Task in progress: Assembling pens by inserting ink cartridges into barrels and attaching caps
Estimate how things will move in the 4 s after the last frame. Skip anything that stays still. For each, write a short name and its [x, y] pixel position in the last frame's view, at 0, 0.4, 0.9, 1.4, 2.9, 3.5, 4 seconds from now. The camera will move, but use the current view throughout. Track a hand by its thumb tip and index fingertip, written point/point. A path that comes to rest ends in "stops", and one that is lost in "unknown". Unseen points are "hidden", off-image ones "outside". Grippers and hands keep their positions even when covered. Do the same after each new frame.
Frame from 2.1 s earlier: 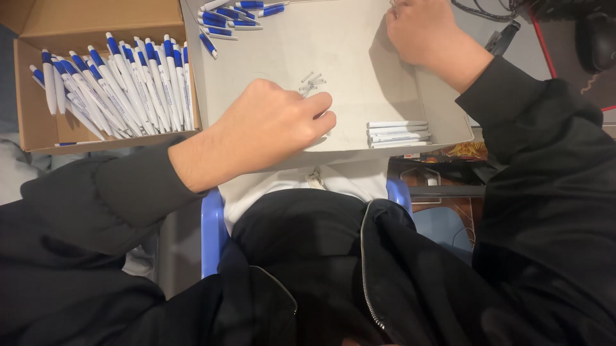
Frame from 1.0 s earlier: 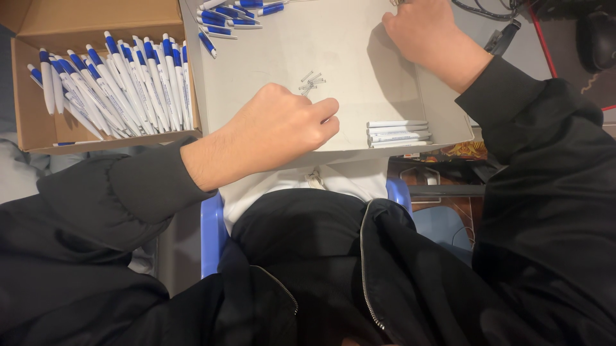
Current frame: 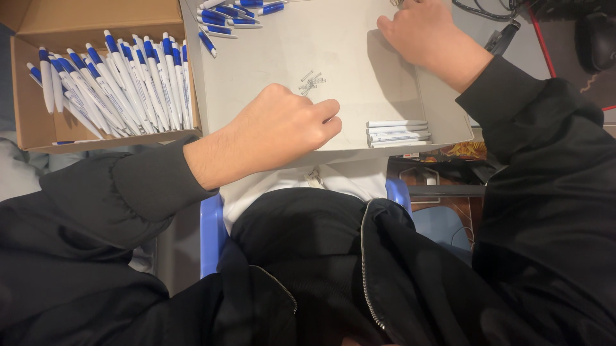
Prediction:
left hand: [293, 109]/[301, 132] [290, 104]/[300, 129] [296, 112]/[312, 123] [313, 114]/[309, 120] [329, 125]/[313, 131] [325, 126]/[318, 128] [271, 84]/[265, 84]
right hand: [415, 33]/[404, 33] [414, 19]/[401, 28] [372, 21]/[370, 15] [355, 94]/[352, 94] [357, 110]/[350, 124] [369, 107]/[348, 121] [337, 123]/[332, 116]

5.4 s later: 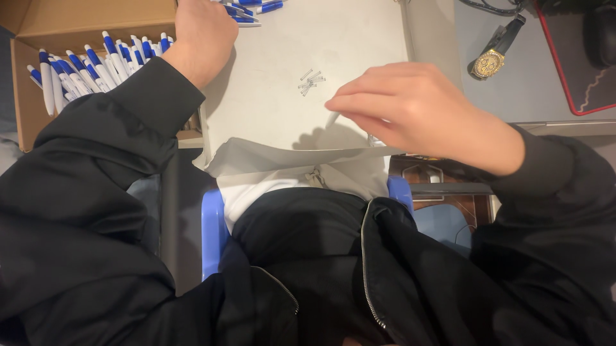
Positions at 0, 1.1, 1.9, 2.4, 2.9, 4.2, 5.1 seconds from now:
blue pen cap with white clip: hidden hidden [270, 153] [317, 153] [325, 154] stops
left hand: [188, 39]/[205, 54] [213, 39]/[214, 51] [268, 150]/[252, 135] [314, 158]/[311, 146] [322, 159]/[323, 152] stops
right hand: [343, 111]/[331, 106] [424, 97]/[402, 103] [386, 132]/[377, 123] [349, 156]/[341, 148] [341, 151]/[328, 145] [335, 159]/[325, 144] [335, 160]/[324, 146]

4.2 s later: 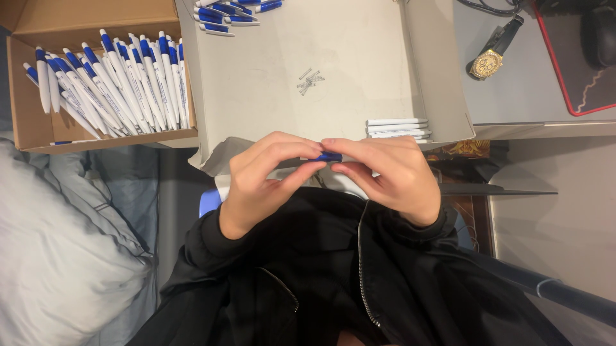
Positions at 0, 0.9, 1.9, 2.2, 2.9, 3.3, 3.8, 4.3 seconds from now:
blue pen cap with white clip: [326, 157] [324, 155] [318, 155] [318, 156] [316, 157] [314, 159] [313, 163] [259, 147]
white pen barrel: hidden hidden hidden hidden hidden [339, 159] [346, 162] [334, 145]
left hand: [325, 159]/[322, 153] [321, 158]/[318, 151] [322, 158]/[318, 148] [323, 161]/[319, 150] [324, 162]/[318, 155] [327, 163]/[323, 157] [328, 166]/[328, 159] [285, 150]/[265, 144]
right hand: [333, 160]/[323, 144] [333, 160]/[322, 147] [339, 155]/[325, 147] [337, 156]/[323, 150] [335, 156]/[326, 146] [333, 159]/[328, 141] [333, 161]/[332, 153] [363, 147]/[364, 138]

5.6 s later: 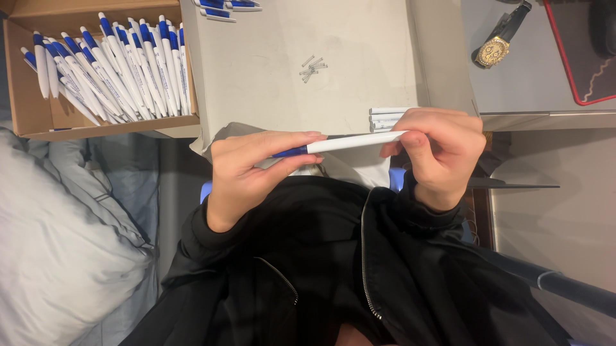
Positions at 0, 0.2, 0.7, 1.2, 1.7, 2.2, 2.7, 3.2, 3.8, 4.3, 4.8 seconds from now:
blue pen cap with white clip: [290, 152] [290, 151] [295, 151] [296, 153] [290, 160] [285, 167] [291, 170] [299, 167] [293, 159] stops
white pen barrel: [357, 141] [358, 141] [360, 144] [359, 146] [357, 149] [344, 159] [354, 159] [362, 153] [363, 148] stops
left hand: [314, 158]/[315, 135] [315, 159]/[316, 134] [318, 155]/[322, 136] [316, 155]/[330, 138] [319, 162]/[325, 143] [310, 173]/[316, 152] [301, 175]/[323, 149] [285, 175]/[321, 149] [296, 166]/[304, 151] [299, 164]/[306, 151] [300, 163]/[307, 152]
right hand: [404, 133]/[390, 146] [408, 130]/[395, 151] [416, 127]/[406, 166] [419, 127]/[403, 172] [405, 147]/[382, 133] [382, 153]/[377, 153] [393, 153]/[386, 148] [397, 144]/[391, 137] [402, 140]/[398, 134] [405, 144]/[394, 137] [407, 144]/[391, 145]

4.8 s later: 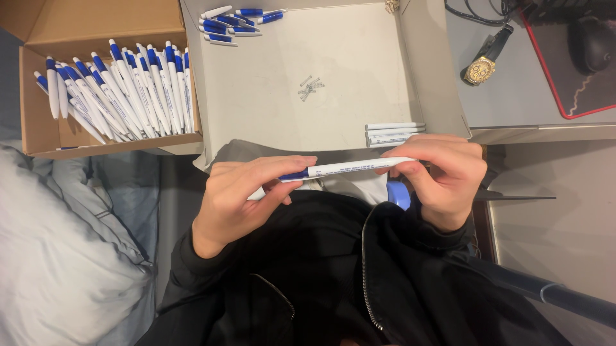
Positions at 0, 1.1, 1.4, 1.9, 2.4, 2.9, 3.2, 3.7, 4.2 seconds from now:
left hand: [298, 180]/[305, 170] [300, 178]/[306, 169] [299, 178]/[305, 169] [300, 177]/[306, 169] [292, 174]/[293, 160] [293, 176]/[288, 156] [289, 172]/[285, 156] [291, 171]/[287, 159] [293, 169]/[289, 158]
right hand: [399, 161]/[385, 162] [404, 160]/[401, 190] [408, 159]/[405, 193] [406, 158]/[401, 188] [393, 157]/[389, 155] [383, 151]/[390, 142] stops

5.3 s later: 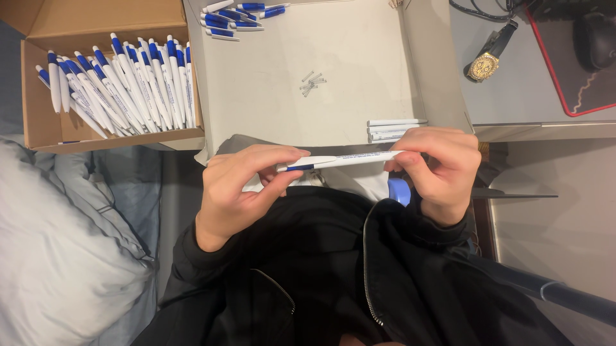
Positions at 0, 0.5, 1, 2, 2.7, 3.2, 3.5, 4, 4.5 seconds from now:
left hand: [301, 170]/[300, 156] [299, 169]/[301, 161] [291, 168]/[292, 153] [290, 171]/[294, 159] [293, 173]/[302, 178] [289, 172]/[294, 160] [293, 171]/[299, 163] [294, 173]/[299, 167] [299, 173]/[298, 154]
right hand: [397, 150]/[392, 164] [409, 153]/[409, 185] [401, 151]/[398, 159] [392, 156]/[392, 156] [409, 165]/[404, 191] [397, 165]/[387, 165] [396, 163]/[385, 157] [390, 162]/[385, 170] [395, 161]/[388, 169]

